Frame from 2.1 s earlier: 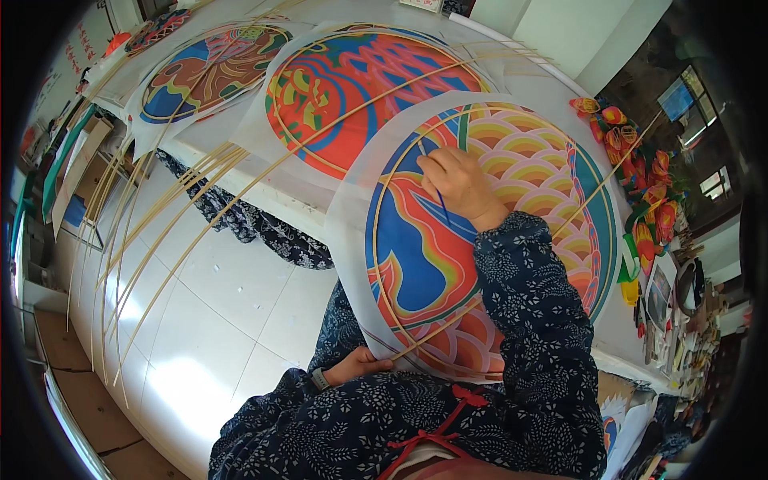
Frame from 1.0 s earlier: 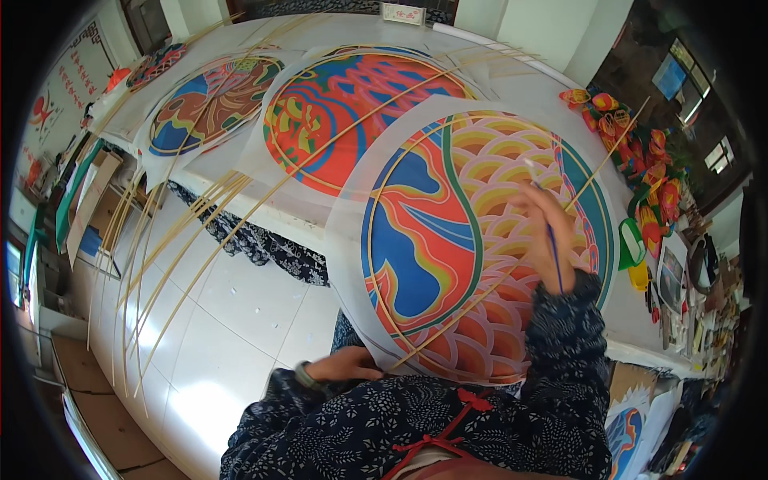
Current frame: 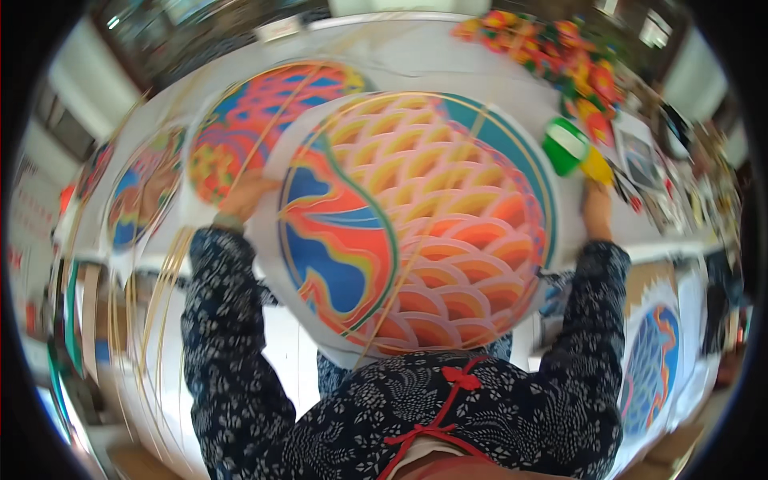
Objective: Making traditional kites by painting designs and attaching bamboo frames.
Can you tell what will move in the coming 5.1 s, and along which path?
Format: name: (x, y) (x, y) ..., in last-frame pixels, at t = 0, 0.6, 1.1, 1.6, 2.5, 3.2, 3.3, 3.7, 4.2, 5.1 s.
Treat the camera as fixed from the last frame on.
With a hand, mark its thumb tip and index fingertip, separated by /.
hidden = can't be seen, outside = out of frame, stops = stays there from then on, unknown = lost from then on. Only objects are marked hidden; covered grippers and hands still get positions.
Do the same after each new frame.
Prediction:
thin blue-handled brush: (599, 199) (582, 192) (581, 188) (581, 184) (580, 185) (574, 177) stops
left hand: (276, 186)/(280, 178) (287, 171)/(290, 164) (291, 173)/(287, 165) (293, 178)/(292, 171) stops
right hand: (590, 193)/(587, 180) (593, 187)/(589, 173) (591, 183)/(585, 168) (592, 183)/(585, 167) (593, 184)/(588, 171) (598, 185)/(592, 168) (596, 185)/(589, 167) (594, 182)/(589, 166) (595, 171)/(593, 165) (583, 247)/(572, 246)

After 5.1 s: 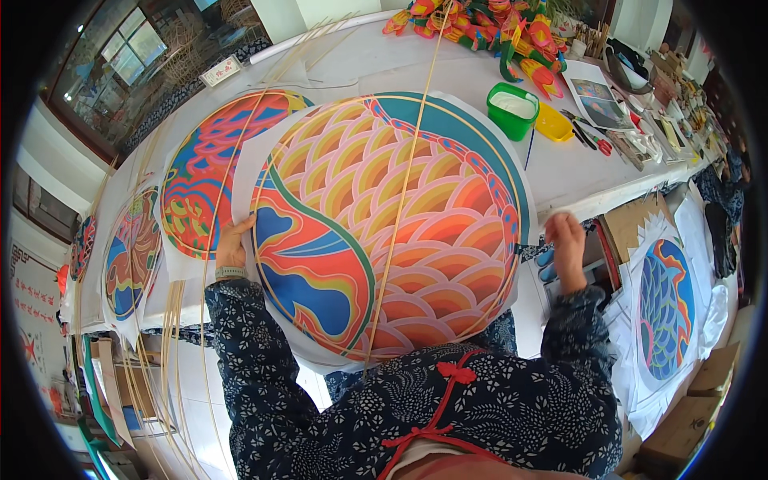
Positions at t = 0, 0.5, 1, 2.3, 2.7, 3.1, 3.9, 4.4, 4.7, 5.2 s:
round kite with orange and yellow fish scales: (388, 222) (390, 219) (392, 214) (371, 219) (375, 219) (374, 219) (384, 220) (378, 225) (383, 231) (384, 255)
left hand: (252, 216)/(251, 206) (242, 221)/(238, 210) (242, 224)/(238, 213) (250, 219)/(238, 211) (248, 221)/(240, 211) (243, 220)/(237, 209) (230, 228)/(227, 221) (376, 378)/(373, 372) (378, 378)/(380, 375) (355, 395)/(349, 392)
right hand: (558, 216)/(547, 217) (508, 259)/(493, 250) (510, 252)/(503, 246) (515, 247)/(503, 237) (515, 247)/(503, 239) (515, 248)/(502, 239) (517, 249)/(503, 236) (517, 241)/(504, 224) (517, 238)/(504, 220) (548, 232)/(543, 219)

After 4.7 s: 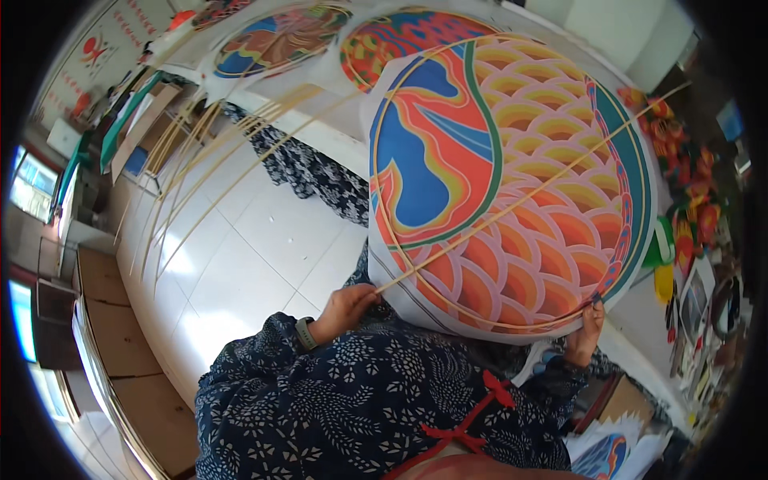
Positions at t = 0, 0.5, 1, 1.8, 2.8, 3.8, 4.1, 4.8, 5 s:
round kite with orange and yellow fish scales: (510, 182) (500, 199) (326, 95) (374, 131) stops
round kite with red, pink and blue pattern: (402, 38) (402, 38) (402, 38) (566, 224) (586, 269) (581, 254) (577, 249) (557, 225) (559, 242)
thin blue-handled brush: (653, 259) (653, 259) (653, 259) (653, 259) hidden (668, 315) (613, 284) (588, 258) (588, 272)
left hand: (372, 297)/(376, 297) (343, 287)/(340, 279) (254, 170)/(251, 167) (462, 203)/(457, 202) (463, 236)/(464, 229) (465, 230)/(454, 212) (466, 221)/(457, 205) (523, 294)/(527, 281) (559, 291)/(563, 282)
right hand: (587, 305)/(589, 282) (595, 334)/(601, 321) (587, 318)/(588, 312) (584, 312)/(584, 308) (666, 326)/(666, 318) (664, 305)/(663, 303) (611, 276)/(616, 270) (584, 251)/(587, 253) (584, 264)/(588, 267)

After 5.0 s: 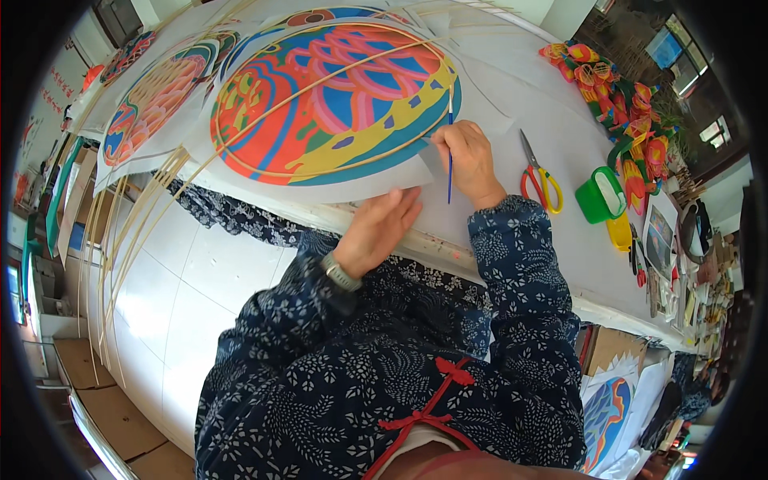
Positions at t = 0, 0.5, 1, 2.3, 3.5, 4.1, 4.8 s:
round kite with red, pink and blue pattern: (336, 103) (324, 124) (329, 128) stops
thin blue-handled brush: (450, 150) (457, 180) (460, 177) (573, 174) (488, 164) (463, 171) (467, 168)
left hand: (394, 190)/(411, 179) (375, 179)/(391, 169) (385, 179)/(403, 173) (384, 182)/(396, 173) (391, 180)/(406, 173) stops
right hand: (440, 141)/(445, 140) (447, 173)/(435, 170) (444, 174)/(435, 174) (557, 158)/(547, 155) (474, 161)/(466, 160) (452, 173)/(444, 175) (457, 168)/(449, 170)

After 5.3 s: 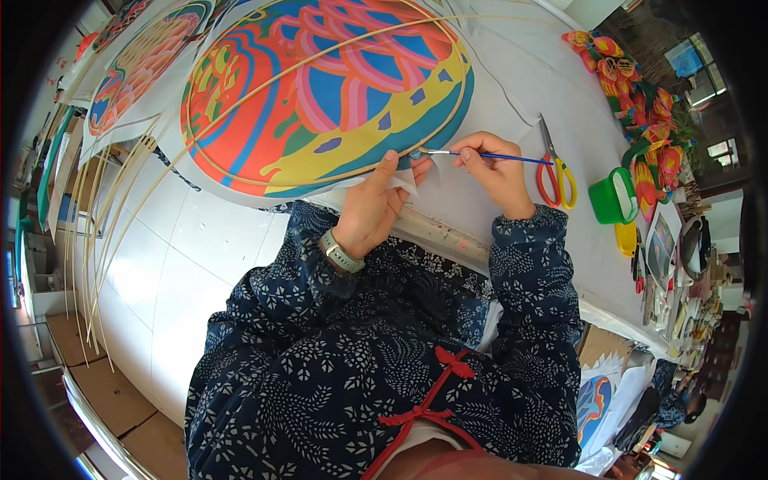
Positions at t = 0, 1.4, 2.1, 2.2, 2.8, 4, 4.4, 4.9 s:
round kite with red, pink and blue pattern: (325, 90) (328, 90) (329, 90) (329, 90) (328, 91) (343, 86) (344, 89) (328, 94)
thin blue-handled brush: (484, 155) (480, 160) (491, 152) (495, 151) (477, 154) (621, 285) (602, 247) (609, 238)
left hand: (390, 151)/(411, 146) (392, 151)/(409, 145) (393, 150)/(410, 143) (394, 150)/(410, 142) (394, 152)/(409, 144) (387, 152)/(401, 139) (374, 163)/(389, 148) (370, 172)/(382, 160)
right hand: (461, 152)/(454, 151) (454, 157)/(445, 156) (466, 149)/(458, 150) (471, 145)/(463, 147) (454, 151)/(444, 152) (625, 256)/(632, 247) (607, 249)/(616, 235) (470, 220)/(463, 214)

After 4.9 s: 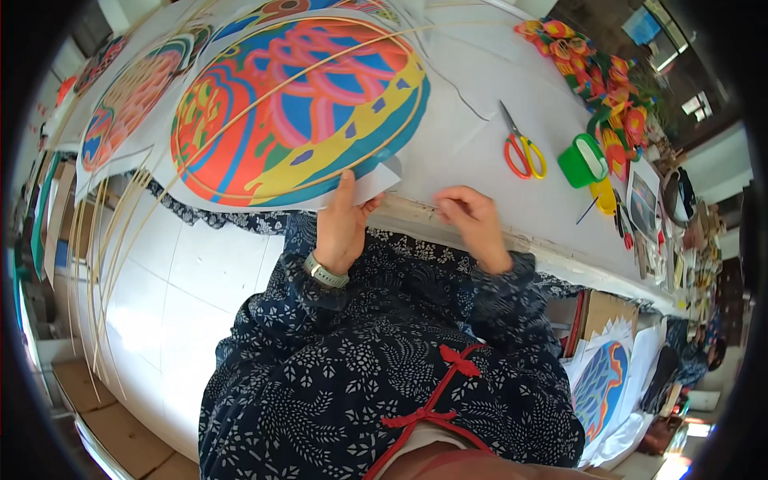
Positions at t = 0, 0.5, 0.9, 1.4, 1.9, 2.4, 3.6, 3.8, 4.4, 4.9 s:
left hand: (345, 173)/(355, 162) (350, 178)/(361, 182) (350, 179)/(360, 182) (378, 173)/(375, 168) (368, 160)/(369, 153) (365, 161)/(363, 155) stops
right hand: (443, 203)/(436, 200) (393, 152)/(375, 159) (392, 148)/(377, 154) (383, 157)/(375, 151) (394, 153)/(391, 160) (377, 155)/(375, 149) stops

